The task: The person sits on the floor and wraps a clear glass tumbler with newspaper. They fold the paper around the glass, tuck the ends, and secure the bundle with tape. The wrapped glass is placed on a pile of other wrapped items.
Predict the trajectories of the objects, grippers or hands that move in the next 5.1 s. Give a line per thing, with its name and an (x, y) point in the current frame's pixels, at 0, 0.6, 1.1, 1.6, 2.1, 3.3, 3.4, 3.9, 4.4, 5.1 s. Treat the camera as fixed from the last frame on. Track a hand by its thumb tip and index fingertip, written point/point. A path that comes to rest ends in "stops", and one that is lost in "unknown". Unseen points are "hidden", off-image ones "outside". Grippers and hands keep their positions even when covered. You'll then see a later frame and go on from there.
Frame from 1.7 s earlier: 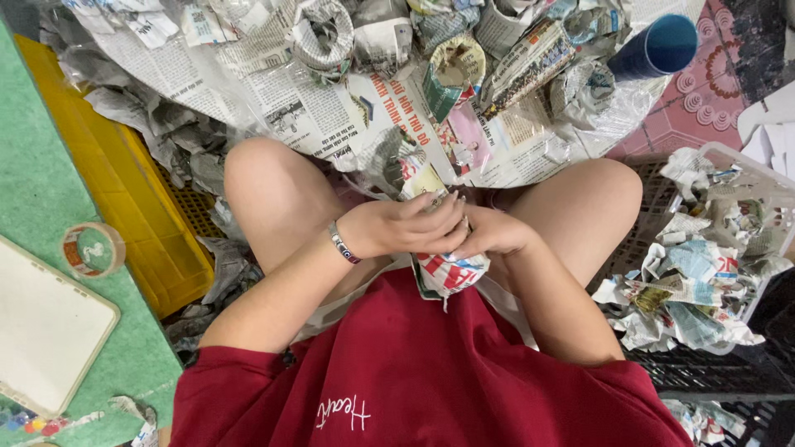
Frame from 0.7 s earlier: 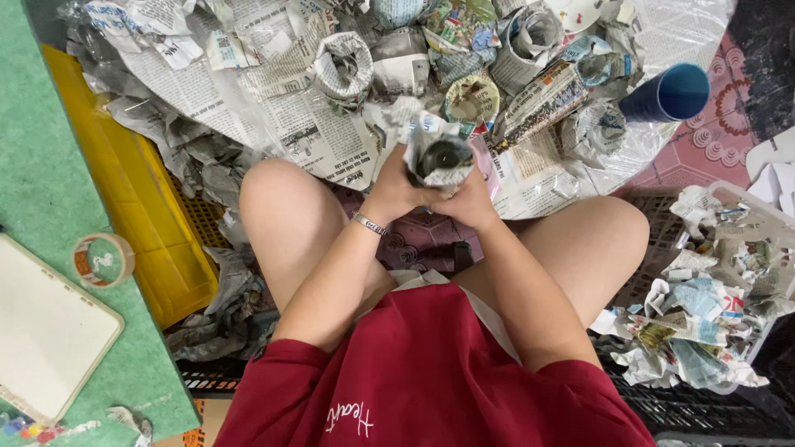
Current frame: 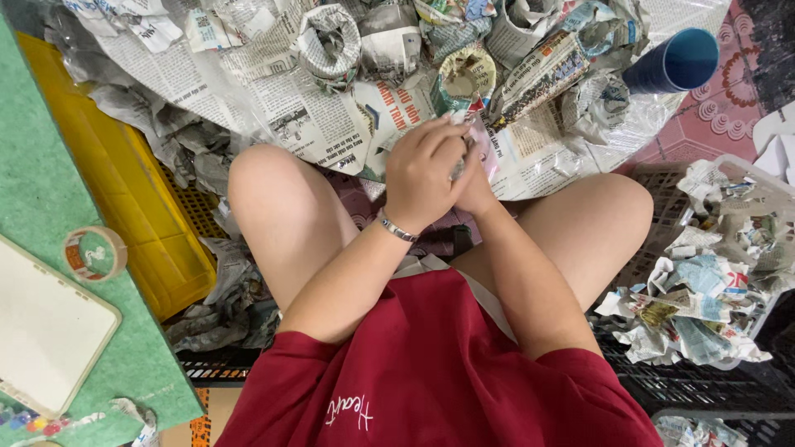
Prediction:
newspaper-wrapped glass tumbler: (457, 159) (464, 157) (462, 160) (394, 168) (396, 177) (453, 224) (459, 220) (486, 183) (492, 183) (472, 171)
left hand: (476, 144)/(461, 144) (481, 151)/(469, 141) (474, 158)/(468, 145) (338, 142)/(338, 142) (353, 177)/(348, 181) (411, 173)/(428, 171) (410, 176)/(431, 173) (409, 173)/(435, 158) (483, 207)/(481, 136) (471, 179)/(469, 163)
right hand: (428, 180)/(438, 138) (425, 172)/(430, 136) (427, 175)/(439, 141) (415, 205)/(440, 135) (440, 202)/(436, 170) (462, 234)/(457, 151) (469, 229)/(470, 149) (505, 224)/(482, 149) (479, 199)/(477, 144) (487, 155)/(469, 140)

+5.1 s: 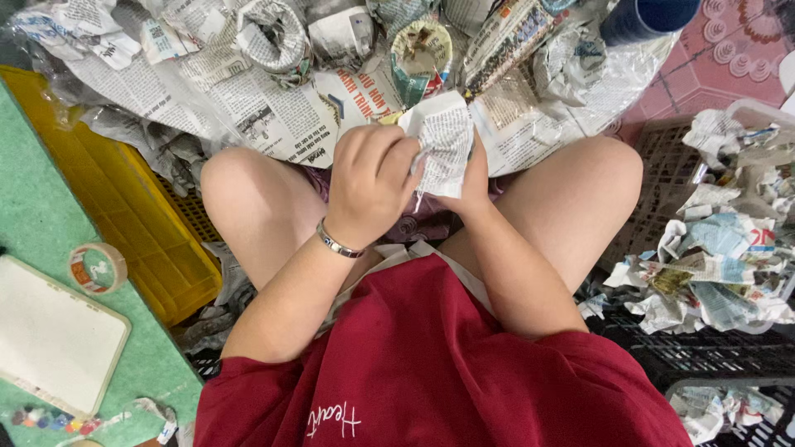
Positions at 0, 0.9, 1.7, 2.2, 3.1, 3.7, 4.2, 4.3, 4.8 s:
newspaper-wrapped glass tumbler: (437, 149) (450, 112) (449, 147) (482, 151) (436, 182) (347, 127) (350, 135) (357, 132) (363, 113)
left hand: (420, 158)/(416, 141) (482, 143)/(467, 128) (419, 205)/(392, 149) (449, 248)/(414, 182) (383, 190)/(418, 181) (316, 154)/(323, 142) (316, 142)/(317, 123) (322, 136)/(327, 118) (286, 88)/(295, 87)
right hand: (461, 132)/(442, 117) (454, 140)/(455, 118) (496, 146)/(464, 121) (531, 159)/(476, 121) (453, 193)/(442, 114) (409, 152)/(414, 116) (415, 131)/(410, 110) (413, 130)/(409, 111) (420, 124)/(425, 99)

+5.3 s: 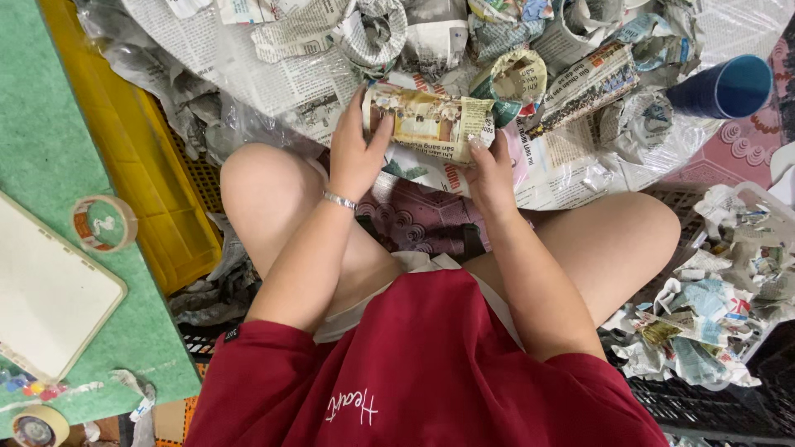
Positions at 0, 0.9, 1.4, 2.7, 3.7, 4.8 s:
newspaper-wrapped glass tumbler: (429, 123) (429, 122) (435, 122) (433, 107) (431, 99) (432, 96)
left hand: (389, 118)/(362, 83) (388, 109)/(369, 85) (395, 117)/(375, 93) (420, 140)/(408, 86) (421, 140)/(413, 87) (412, 129)/(399, 79)
right hand: (477, 145)/(486, 120) (467, 149)/(494, 124) (472, 155)/(491, 132) (466, 130)/(477, 125) (478, 145)/(461, 125) (482, 138)/(462, 115)

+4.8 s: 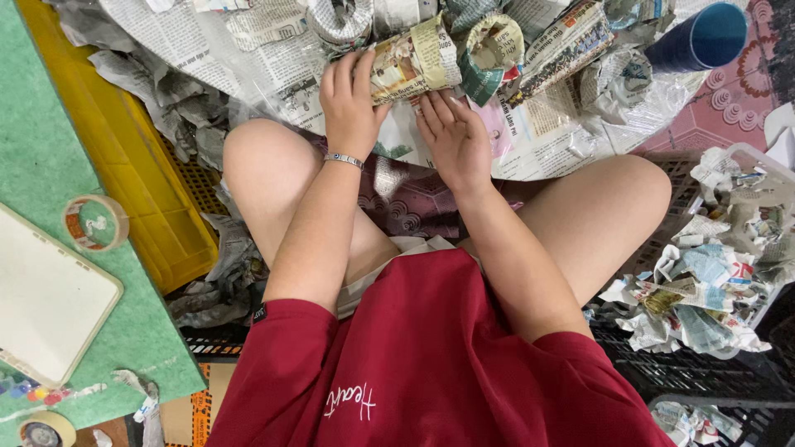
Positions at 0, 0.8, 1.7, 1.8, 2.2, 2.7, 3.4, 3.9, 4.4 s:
left hand: (391, 105)/(371, 52) (393, 105)/(375, 49) (423, 131)/(407, 73) (434, 156)/(437, 120) (454, 180)/(446, 175) (455, 175)/(460, 160) (454, 168)/(462, 149) (452, 165)/(462, 148) (445, 181)/(450, 170)
right hand: (461, 108)/(440, 88) (473, 70)/(439, 73) (503, 156)/(505, 142) (499, 160)/(503, 147) (536, 126)/(538, 118) outside outside outside outside

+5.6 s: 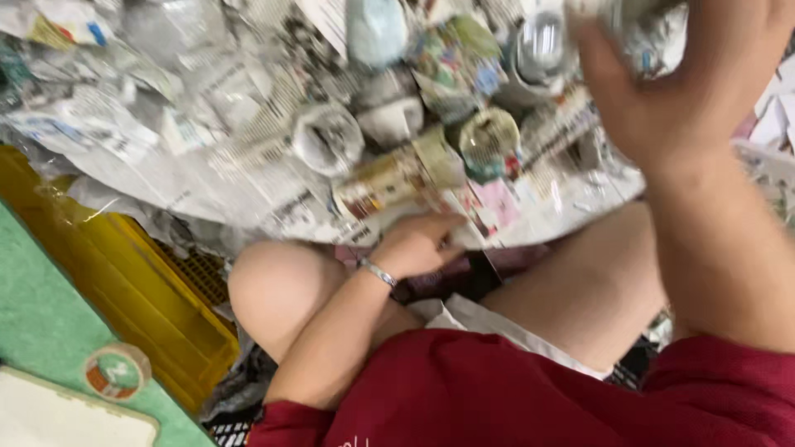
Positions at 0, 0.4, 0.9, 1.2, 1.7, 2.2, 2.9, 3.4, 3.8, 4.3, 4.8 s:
small clear stemmed glass: hidden (570, 175) (589, 172) (583, 175) stops
crumpled newspaper sheet with small print: hidden (612, 175) (627, 167) (532, 228) (469, 246) (465, 253) (461, 230) (456, 237) (464, 237) (469, 252) (450, 229)
left hand: (457, 248)/(463, 221) (464, 264)/(462, 237) (442, 264)/(446, 250) (451, 264)/(452, 241) (452, 253)/(452, 234) (449, 252)/(448, 218) (447, 251)/(441, 236) (432, 245)/(426, 242) (439, 250)/(433, 243) (461, 265)/(454, 251) (417, 235)/(417, 233)

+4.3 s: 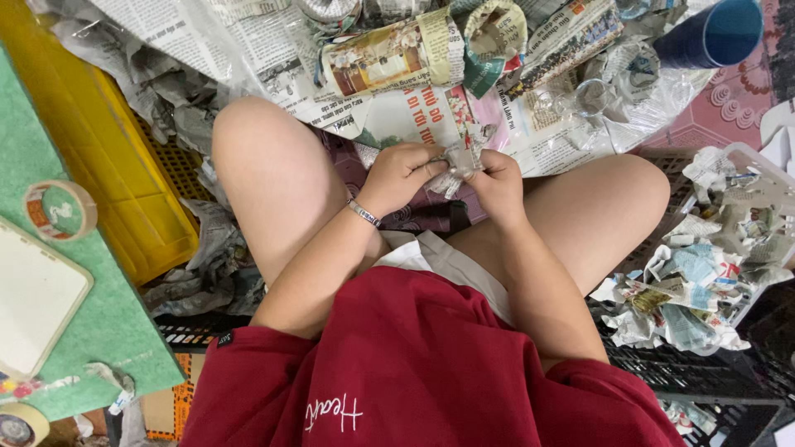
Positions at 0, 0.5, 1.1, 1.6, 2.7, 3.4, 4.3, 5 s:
crumpled newspaper sheet with small print: (457, 165) (444, 138) (444, 123) (457, 147) (432, 177) (412, 127) (420, 113) (433, 153)
crumpled newspaper sheet with blue headline: hidden hidden hidden hidden (454, 224) (449, 187) outside outside
left hand: (445, 168)/(442, 155) (408, 132)/(409, 134) (390, 118)/(386, 103) (452, 178)/(433, 149) (407, 128)/(408, 115) (343, 101)/(339, 90) (383, 106)/(372, 81) (412, 125)/(415, 86)
right hand: (458, 168)/(457, 163) (479, 150)/(481, 163) (517, 131)/(503, 127) (497, 138)/(488, 145) (465, 185)/(504, 105) (512, 139)/(512, 134) outside (457, 141)/(480, 61)

